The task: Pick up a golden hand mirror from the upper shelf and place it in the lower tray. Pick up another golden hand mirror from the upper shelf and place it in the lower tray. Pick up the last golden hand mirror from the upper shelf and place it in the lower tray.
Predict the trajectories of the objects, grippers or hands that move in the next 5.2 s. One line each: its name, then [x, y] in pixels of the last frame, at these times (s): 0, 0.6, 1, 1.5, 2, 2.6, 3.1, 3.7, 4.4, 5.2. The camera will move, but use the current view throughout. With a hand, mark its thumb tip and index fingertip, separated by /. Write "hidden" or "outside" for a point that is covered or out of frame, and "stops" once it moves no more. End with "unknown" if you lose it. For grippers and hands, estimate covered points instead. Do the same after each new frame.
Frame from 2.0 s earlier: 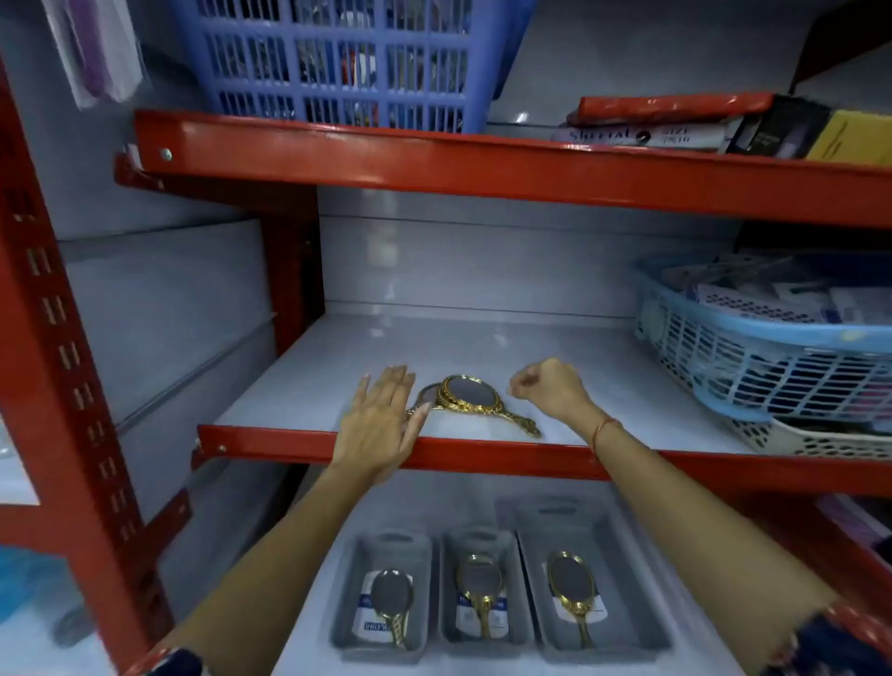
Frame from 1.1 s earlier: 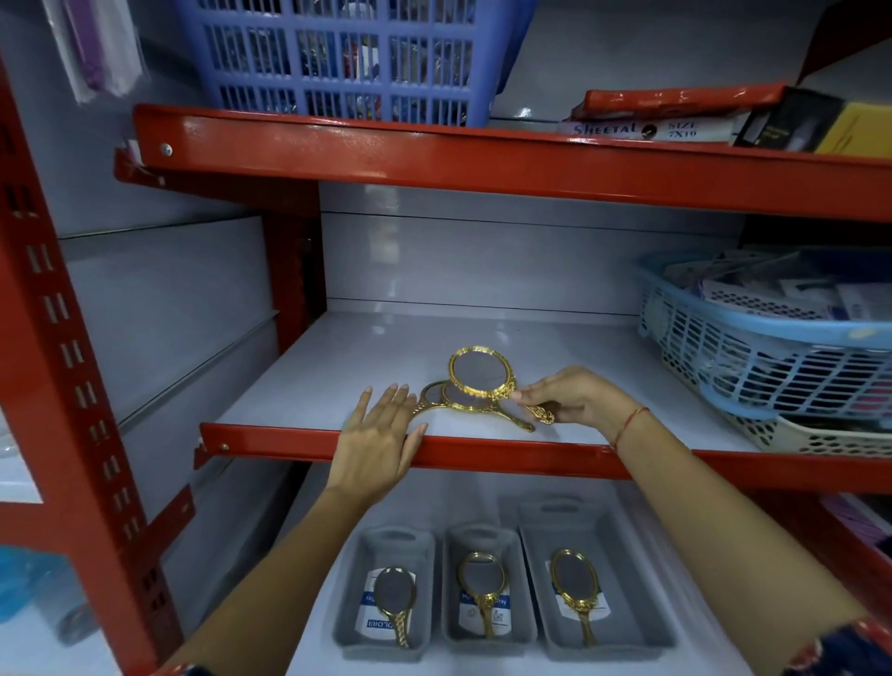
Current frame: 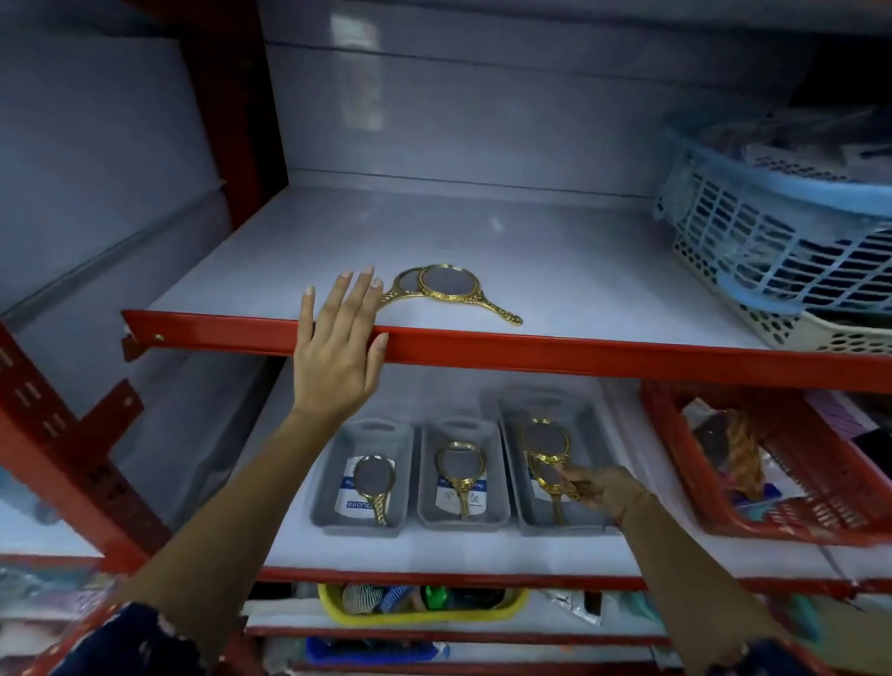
round golden hand mirror: [457, 286] [457, 286] [457, 286] [457, 286] [457, 285] [460, 255] [465, 419] [460, 463] stops
small oval golden hand mirror: [406, 284] [406, 284] [406, 284] [406, 284] [406, 284] [406, 284] [406, 284] [406, 284] [406, 284] [382, 299]
left hand: [382, 324]/[371, 279] [380, 322]/[373, 277] [379, 323]/[374, 282] [373, 338]/[373, 302] [372, 339]/[373, 307] [372, 338]/[375, 311] [372, 338]/[374, 311] [380, 335]/[373, 300] [380, 337]/[372, 302] [352, 302]/[338, 265]
right hand: [561, 480]/[564, 480] [545, 486]/[568, 493] [571, 484]/[579, 491] [506, 367]/[508, 361] [481, 308]/[499, 303] [485, 298]/[480, 291] [501, 479]/[492, 465] [461, 497]/[465, 490] [468, 480]/[471, 477] [382, 282]/[386, 293]

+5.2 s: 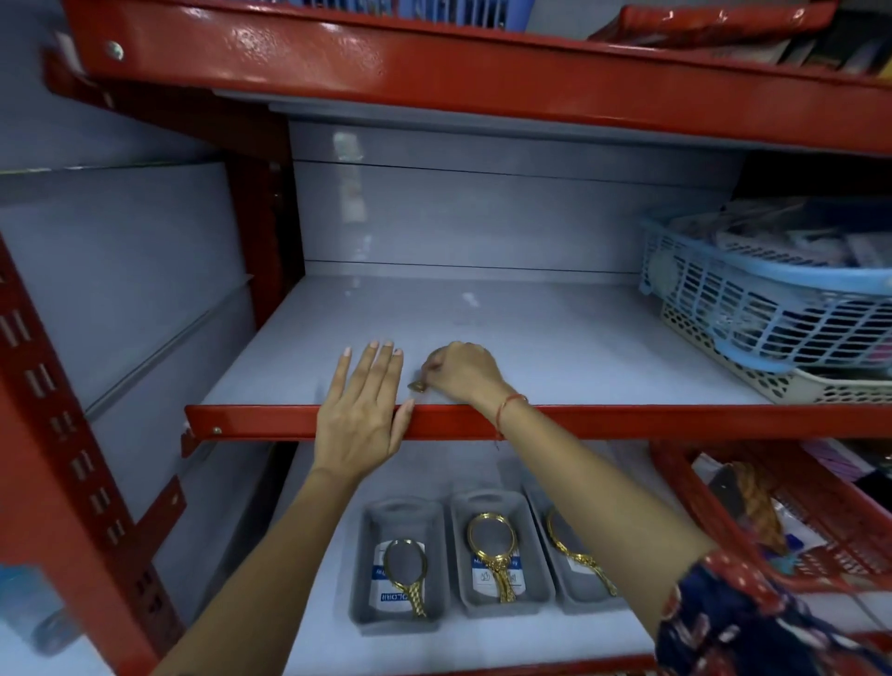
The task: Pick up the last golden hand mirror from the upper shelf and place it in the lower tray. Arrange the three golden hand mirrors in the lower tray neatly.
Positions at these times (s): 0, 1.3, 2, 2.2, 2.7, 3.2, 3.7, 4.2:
small oval golden hand mirror: [424, 379] [478, 443] [405, 545] [402, 555] [409, 559] stops
left hand: [406, 385]/[387, 351] [404, 389]/[393, 355] [404, 389]/[400, 353] [404, 389]/[400, 352] [402, 501]/[403, 448] [346, 522]/[381, 556] [349, 531]/[387, 571] [354, 530]/[388, 563]
right hand: [424, 364]/[424, 373] [502, 522]/[486, 504] [401, 582]/[404, 573] [409, 583]/[408, 577] [424, 575]/[419, 575] [425, 559]/[414, 560] [410, 582]/[413, 602] [419, 567]/[415, 572]

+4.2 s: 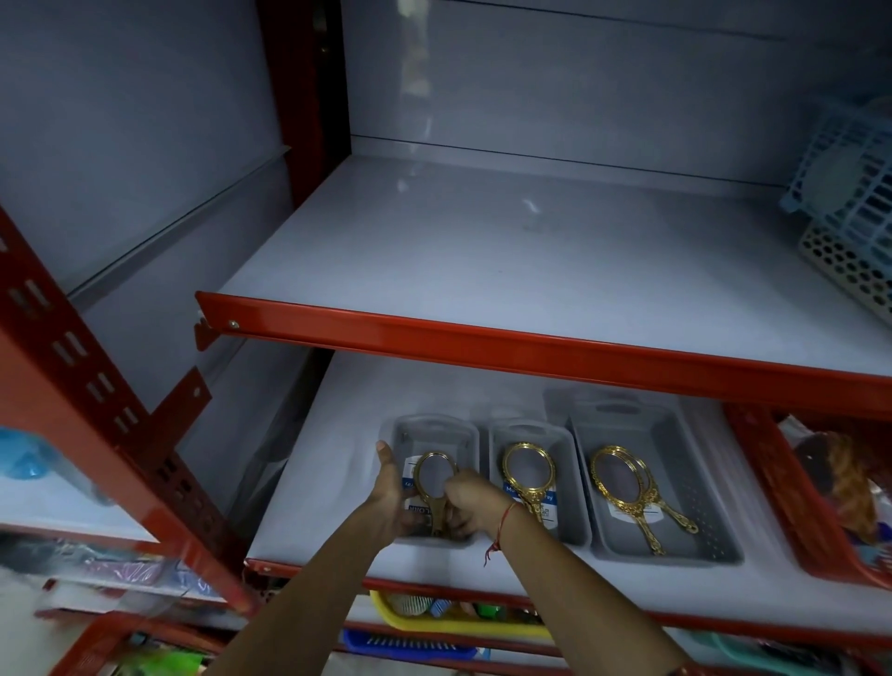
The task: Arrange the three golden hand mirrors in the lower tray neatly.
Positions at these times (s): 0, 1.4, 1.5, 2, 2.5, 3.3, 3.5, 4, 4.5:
round golden hand mirror: [528, 474] [528, 474] [528, 474] [527, 475] [530, 477] [511, 480] stops
large oval golden hand mirror: [634, 500] [634, 500] [634, 500] [634, 500] [633, 493] [631, 481] stops
left hand: [385, 443]/[418, 478] [481, 439]/[503, 493] [490, 442]/[509, 496] [504, 449]/[530, 504] [524, 435]/[551, 465] [615, 447]/[611, 490] [613, 451]/[610, 484] [612, 454]/[622, 481] [621, 450]/[624, 489]
right hand: [449, 489]/[445, 491] [588, 456]/[563, 494] [585, 455]/[563, 494] [558, 463]/[529, 499] [600, 453]/[580, 470] [664, 499]/[649, 503] [663, 495]/[649, 498] [651, 508]/[642, 495] [651, 501]/[642, 499]

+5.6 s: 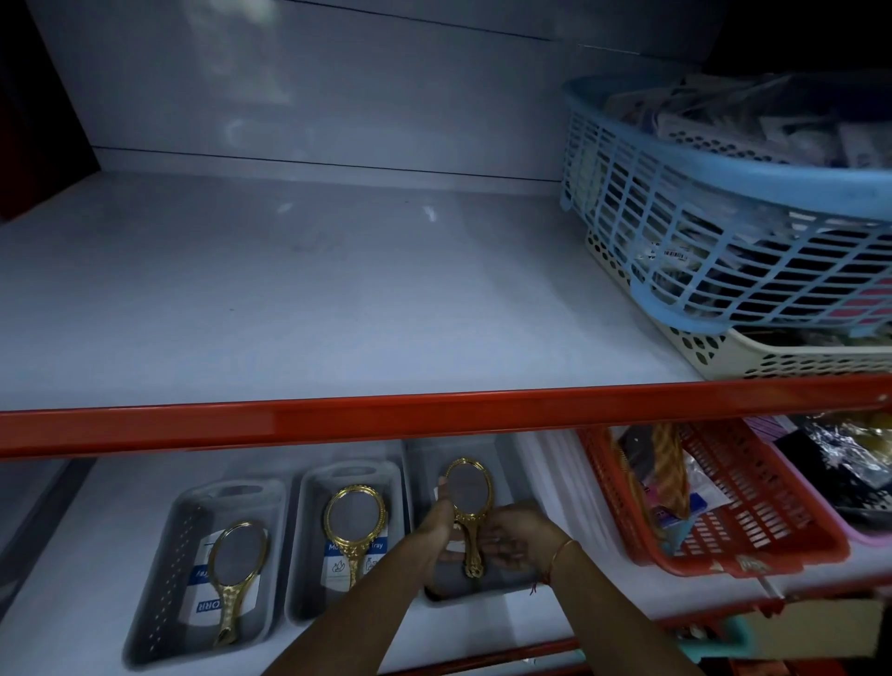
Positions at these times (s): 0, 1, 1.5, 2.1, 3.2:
large oval golden hand mirror: [467, 499] [470, 508] [475, 523] stops
small grey plastic tray: [348, 541] [348, 541] [349, 539] [347, 585] [345, 604]
large grey plastic tray: [477, 513] [477, 513] [477, 513] [477, 570] [481, 571]
left hand: [441, 480]/[466, 506] [448, 483]/[460, 534] [396, 583]/[393, 588] [354, 670]/[394, 624] [208, 668]/[264, 609]
right hand: [481, 525]/[480, 531] [476, 535]/[481, 550] [459, 597]/[457, 588] outside/[450, 649] outside/[343, 663]

